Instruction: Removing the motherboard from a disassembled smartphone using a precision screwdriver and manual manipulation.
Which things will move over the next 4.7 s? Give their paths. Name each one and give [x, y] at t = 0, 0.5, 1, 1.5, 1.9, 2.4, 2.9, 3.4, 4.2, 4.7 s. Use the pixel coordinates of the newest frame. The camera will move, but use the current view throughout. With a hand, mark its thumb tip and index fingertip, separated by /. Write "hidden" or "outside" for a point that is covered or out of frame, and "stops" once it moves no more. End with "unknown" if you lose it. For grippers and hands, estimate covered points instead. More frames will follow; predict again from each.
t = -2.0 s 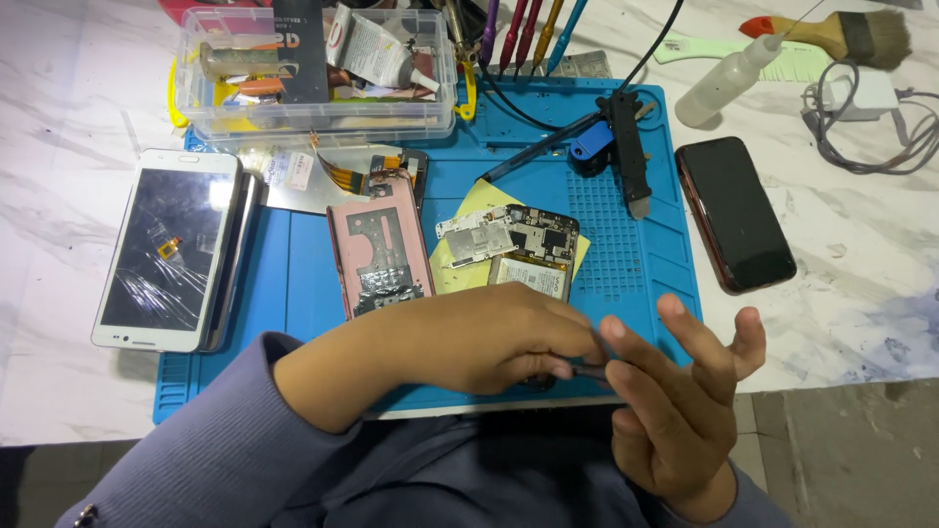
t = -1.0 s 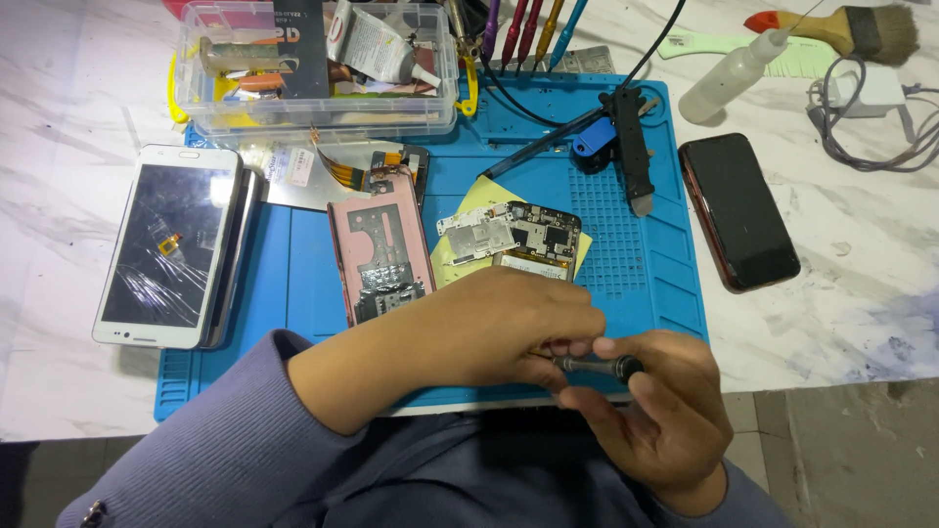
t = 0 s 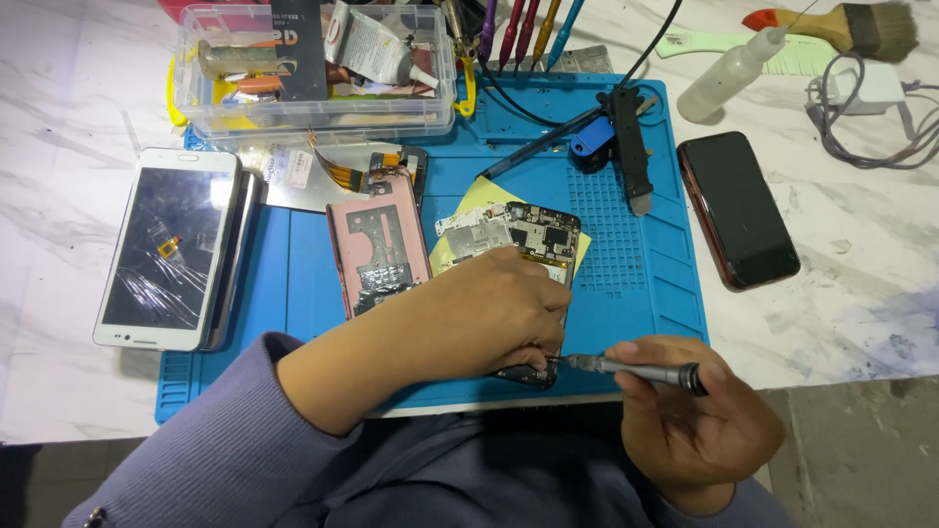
grey precision screwdriver: [634, 370] [607, 358] [606, 361] [608, 365] [597, 380] [601, 367] [606, 387] [607, 379] stops
left hand: [555, 363]/[540, 358] [482, 294]/[459, 295] [454, 295]/[448, 296] [518, 350]/[512, 320] [526, 383]/[531, 346] [587, 376]/[610, 368] [608, 384]/[600, 386] [590, 381]/[608, 384] [579, 373]/[605, 381] [576, 375]/[611, 379]
right hand: [632, 372]/[715, 361] [606, 364]/[649, 340] [600, 368]/[645, 343] [582, 369]/[652, 350] [585, 382]/[626, 377] [601, 380]/[636, 362] [628, 408]/[624, 393] [646, 403]/[636, 386] [652, 411]/[653, 391] [657, 410]/[659, 388]

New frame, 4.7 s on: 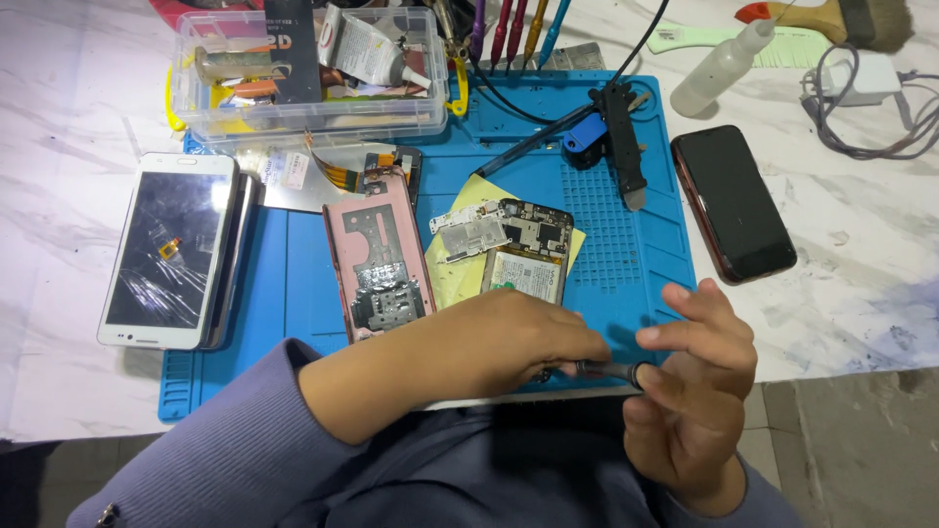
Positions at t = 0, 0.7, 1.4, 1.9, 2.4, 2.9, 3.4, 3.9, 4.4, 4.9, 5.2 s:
grey precision screwdriver: [605, 371] [592, 376] [581, 379] [594, 373] [603, 369] [622, 362] [612, 357] [592, 349] [600, 349] [621, 341] [612, 343]
left hand: [570, 369]/[604, 372] [590, 400]/[609, 362] [589, 408]/[593, 364] [570, 382]/[612, 370] [588, 379]/[588, 365] [569, 374]/[564, 356] [546, 338]/[535, 359] [552, 342]/[542, 354] [554, 353]/[545, 354] [557, 370]/[551, 357] [552, 365]/[555, 358]
right hand: [647, 401]/[648, 379] [636, 419]/[629, 390] [617, 419]/[613, 398] [580, 380]/[632, 366] [597, 378]/[640, 366] [608, 366]/[683, 343] [593, 365]/[658, 336] [580, 368]/[624, 326] [593, 368]/[636, 322] [605, 360]/[674, 326] [599, 361]/[664, 326]

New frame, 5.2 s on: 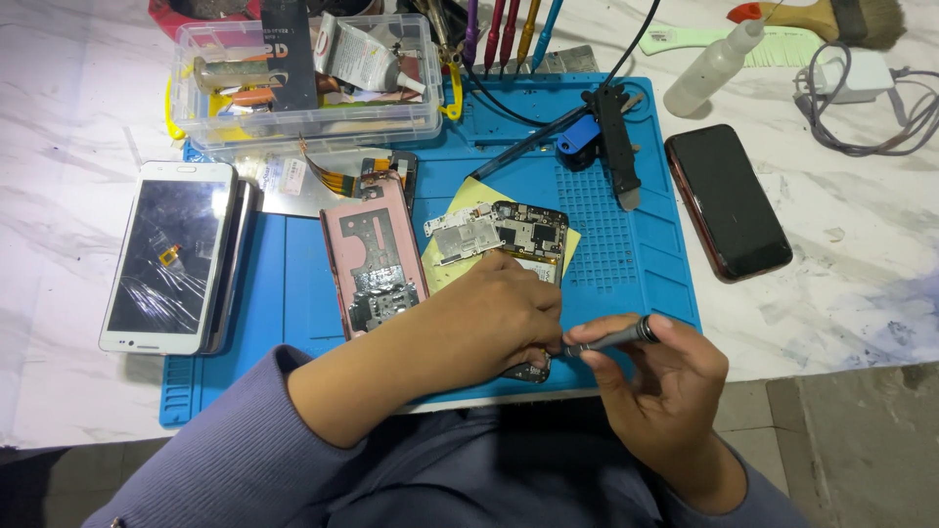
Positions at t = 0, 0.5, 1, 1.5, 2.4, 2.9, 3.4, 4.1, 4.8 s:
grey precision screwdriver: [605, 340] [603, 344] [604, 336] [602, 341] [604, 353] [612, 337] [631, 355] [592, 391] [574, 399]
left hand: [548, 364]/[551, 357] [545, 366]/[544, 360] [544, 368]/[550, 353] [545, 368]/[548, 355] [541, 367]/[551, 351] [546, 370]/[549, 350] [550, 355]/[537, 354] [547, 347]/[535, 344] [550, 348]/[534, 346]
right hand: [593, 359]/[655, 322] [577, 364]/[646, 322] [590, 358]/[653, 317] [584, 361]/[644, 313] [573, 374]/[660, 332] [588, 359]/[661, 316] [591, 374]/[689, 335] [559, 401]/[641, 388] [573, 406]/[571, 409]

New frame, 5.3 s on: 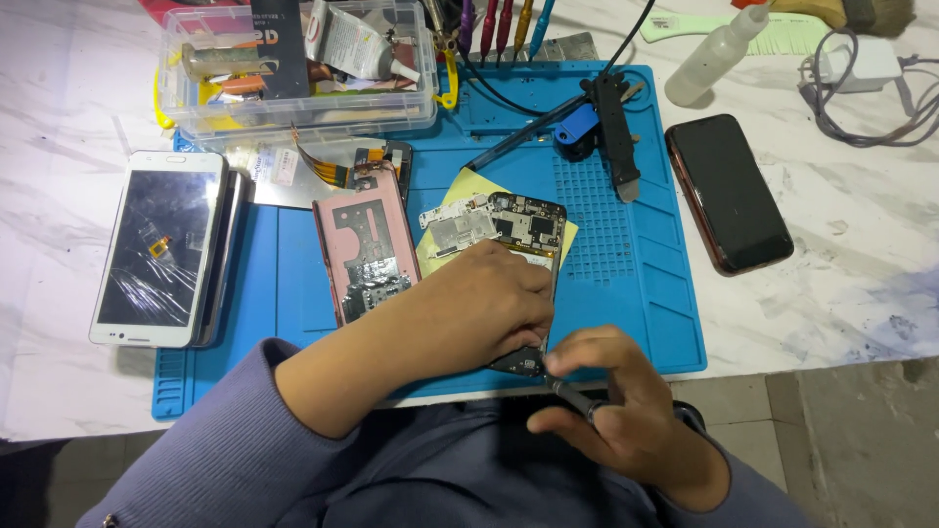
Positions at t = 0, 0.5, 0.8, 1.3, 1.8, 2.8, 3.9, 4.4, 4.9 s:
grey precision screwdriver: [572, 397] [585, 389] [575, 393] [578, 399] [566, 395] [577, 381] [571, 366] [563, 378] [574, 367]
left hand: [547, 341]/[532, 341] [546, 341]/[533, 338] [522, 317]/[508, 324] [419, 264]/[474, 269] [511, 307]/[508, 312] [514, 316]/[505, 313] stops
right hand: [547, 405]/[582, 389] [554, 392]/[596, 409] [550, 403]/[600, 399] [559, 410]/[596, 410] [546, 399]/[578, 394] [562, 389]/[614, 389] [563, 381]/[599, 333] [552, 400]/[592, 349] [558, 383]/[604, 339]

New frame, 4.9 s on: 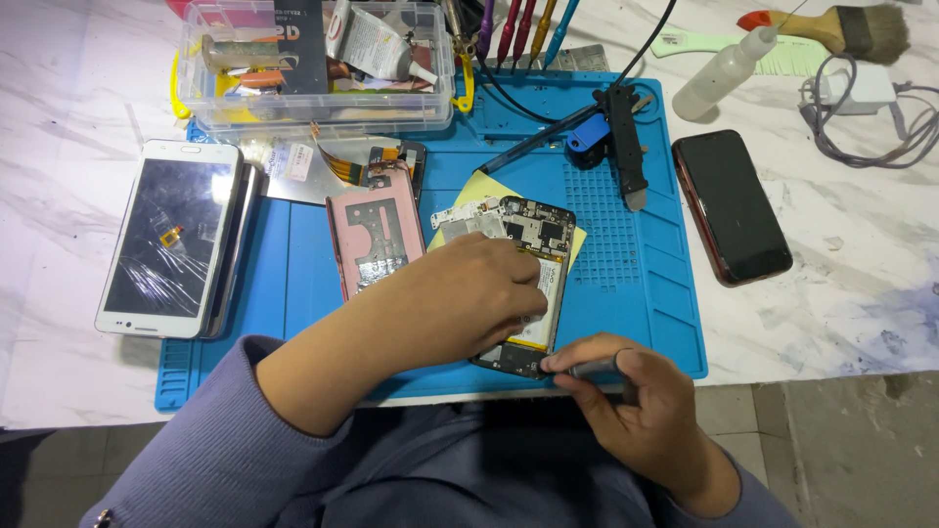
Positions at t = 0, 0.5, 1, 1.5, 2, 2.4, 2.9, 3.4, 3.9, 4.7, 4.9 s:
grey precision screwdriver: [590, 368] [592, 363] [601, 354] [610, 358] [613, 374] [589, 374] [584, 379] [561, 400] [542, 392] [564, 376] [558, 390]
left hand: [520, 319]/[516, 319] [519, 321]/[516, 321] [530, 320]/[521, 326] [541, 377]/[541, 358] [524, 309]/[504, 315] [495, 297]/[487, 286] [498, 297]/[494, 283] [503, 316]/[513, 288] [508, 345]/[536, 311] [513, 307]/[524, 314] [528, 352]/[539, 360]
right hand: [570, 384]/[623, 341] [578, 380]/[629, 331] [585, 374]/[642, 334] [595, 379]/[660, 340] [581, 379]/[677, 372] [568, 386]/[630, 362] [551, 386]/[631, 378] [530, 403]/[550, 392] [522, 403]/[542, 380] [542, 383]/[578, 390] [556, 395]/[555, 404]

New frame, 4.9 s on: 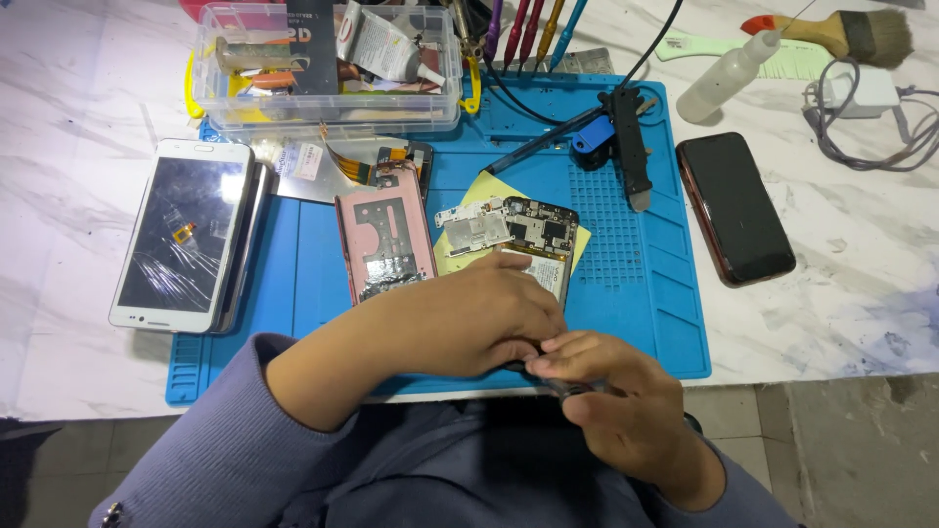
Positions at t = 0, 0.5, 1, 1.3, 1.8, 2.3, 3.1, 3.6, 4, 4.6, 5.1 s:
grey precision screwdriver: [563, 386] [574, 382] [572, 379] [562, 380] [567, 377] [570, 376] [583, 378] [574, 373] [575, 384] [578, 372] [568, 365]
left hand: [534, 349]/[544, 357] [551, 375]/[578, 390] [554, 385]/[576, 387] [572, 399]/[568, 374] [563, 397]/[598, 371] [564, 392]/[572, 390] [567, 379]/[583, 386] [562, 400]/[555, 366] [555, 397]/[549, 368] [503, 329]/[533, 301] [500, 369]/[537, 308]
right hand: [561, 391]/[561, 398] [611, 378]/[590, 398] [607, 375]/[592, 392] [600, 382]/[580, 396] [612, 375]/[590, 383] [614, 375]/[592, 379] [581, 397]/[610, 381] [583, 393]/[605, 369] [553, 392]/[607, 379] [579, 384]/[600, 354] [569, 379]/[599, 341]

